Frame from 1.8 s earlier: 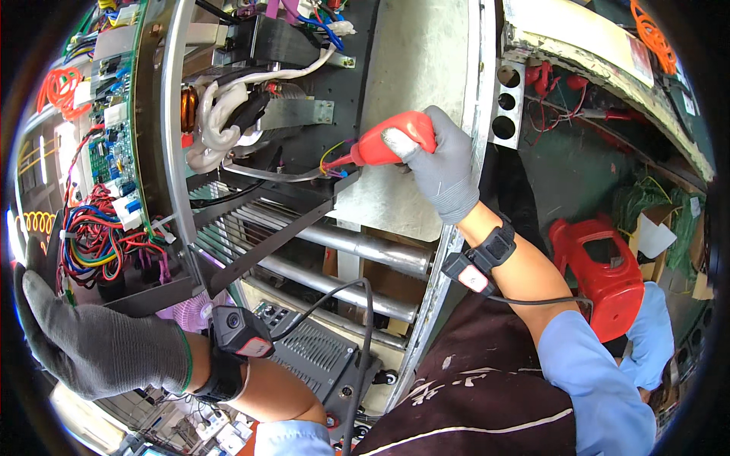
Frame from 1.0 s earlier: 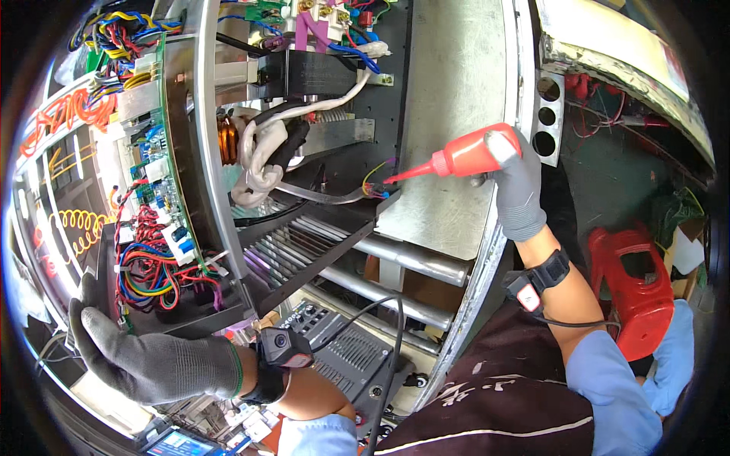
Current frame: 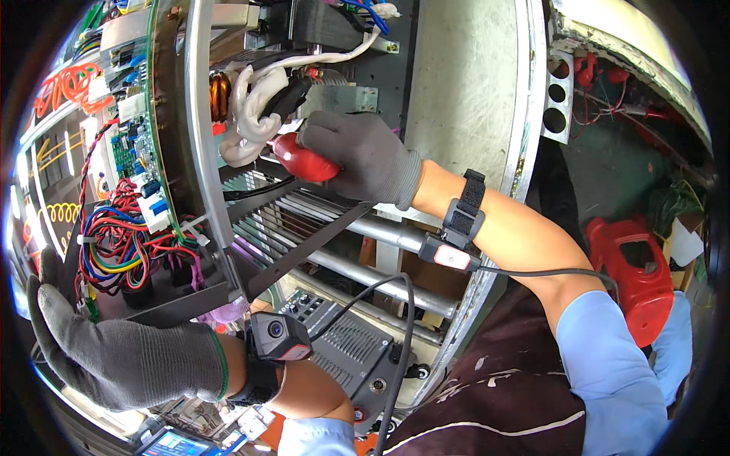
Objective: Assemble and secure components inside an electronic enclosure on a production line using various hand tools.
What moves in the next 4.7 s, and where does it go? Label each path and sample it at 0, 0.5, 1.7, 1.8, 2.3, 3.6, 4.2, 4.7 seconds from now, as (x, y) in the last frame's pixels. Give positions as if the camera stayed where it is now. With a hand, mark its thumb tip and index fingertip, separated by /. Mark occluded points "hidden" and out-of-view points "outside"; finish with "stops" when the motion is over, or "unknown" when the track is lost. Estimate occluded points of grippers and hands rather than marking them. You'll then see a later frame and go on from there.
red glue squeeze bottle: (303, 158) (304, 163) hidden hidden hidden hidden (80, 153) (84, 164)
left hand: (45, 286)/(42, 278) (43, 294)/(36, 282) (48, 353)/(55, 249) (51, 366)/(57, 255) (49, 343)/(59, 260) (75, 375)/(79, 301) (130, 436)/(152, 371) (108, 437)/(159, 385)

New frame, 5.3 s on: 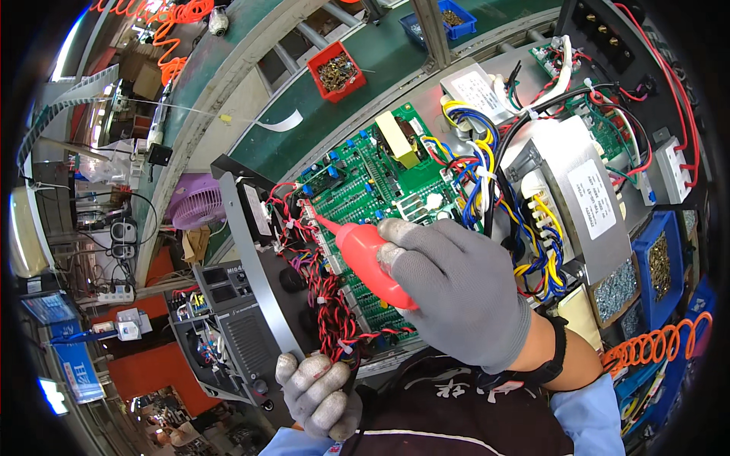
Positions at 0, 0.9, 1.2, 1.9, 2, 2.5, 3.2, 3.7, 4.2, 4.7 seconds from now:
red glue squeeze bottle: (370, 258) (393, 285) (396, 289) (406, 304) (409, 306) (429, 322) (443, 341) (441, 340) (435, 298) (432, 296)
left hand: (334, 426)/(338, 393) (326, 435)/(327, 382) (328, 423)/(329, 385) (324, 424)/(326, 381) (324, 424)/(325, 380) (324, 423)/(327, 377) (321, 414)/(321, 369) (319, 416)/(318, 367) (326, 418)/(325, 369) (328, 417)/(330, 369)
right hand: (402, 281)/(396, 257) (419, 297)/(422, 283) (428, 311)/(421, 288) (431, 321)/(428, 301) (434, 324)/(432, 303) (455, 335)/(453, 316) (441, 336)/(450, 312) (474, 359)/(460, 343) (446, 311)/(452, 249) (448, 295)/(452, 259)

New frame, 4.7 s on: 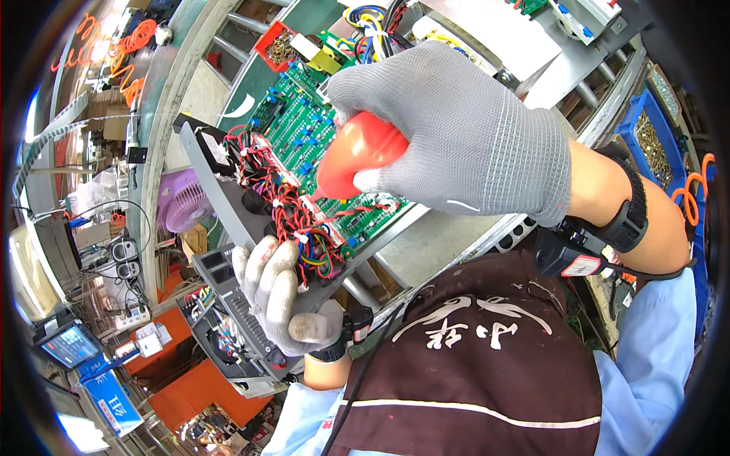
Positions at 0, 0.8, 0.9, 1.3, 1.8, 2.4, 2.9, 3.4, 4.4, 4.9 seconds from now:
red glue squeeze bottle: (355, 156) (394, 314) (386, 307) (350, 287) (370, 299) (565, 179) (541, 169) (524, 151) (527, 170) (536, 190)
left hand: (295, 326)/(288, 271) (270, 296)/(259, 227) (269, 295)/(263, 226) (270, 288)/(269, 222) (271, 290)/(274, 225) (285, 305)/(276, 246) (277, 311)/(268, 256) (280, 313)/(271, 263) (295, 309)/(286, 256) (286, 290)/(282, 251)
right hand: (367, 149)/(364, 118) (432, 336)/(416, 342) (423, 332)/(403, 341) (365, 338)/(357, 337) (381, 348)/(378, 349) (588, 191)/(595, 168) (561, 175)/(562, 158) (547, 157)/(544, 140) (535, 189)/(556, 163) (528, 214)/(572, 180)

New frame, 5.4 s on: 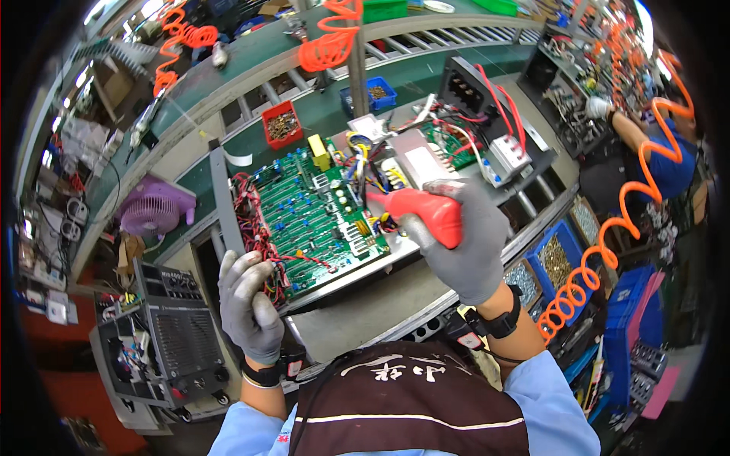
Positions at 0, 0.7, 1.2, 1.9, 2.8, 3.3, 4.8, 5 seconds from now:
red glue squeeze bottle: (422, 212) (401, 164) (396, 158) (390, 122) (379, 142) (389, 155) (470, 180) (471, 173)
left hand: (255, 293)/(262, 267) (259, 292)/(265, 270) (312, 254)/(327, 194) (330, 272)/(338, 206) (328, 260)/(343, 198) (254, 290)/(235, 176) (246, 293)/(243, 272) (247, 295)/(245, 272)
right hand: (407, 221)/(435, 190) (391, 156)/(418, 143) (383, 157)/(406, 139) (404, 142)/(401, 122) (372, 154)/(395, 136) (379, 161)/(402, 141) (467, 196)/(484, 172) (469, 189)/(480, 159)

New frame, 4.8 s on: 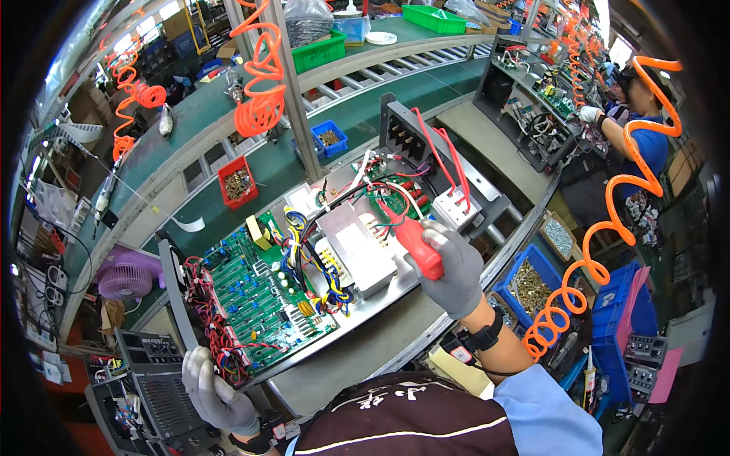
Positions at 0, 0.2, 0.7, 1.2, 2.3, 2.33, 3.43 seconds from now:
red glue squeeze bottle: (415, 242) (414, 237) (404, 231) (419, 241) (429, 212) (428, 208) (453, 248)
right hand: (415, 257)/(428, 234) (415, 252)/(421, 222) (410, 244)/(407, 215) (422, 254)/(427, 223) (423, 221)/(439, 198) (423, 214)/(439, 191) (450, 258)/(471, 239)

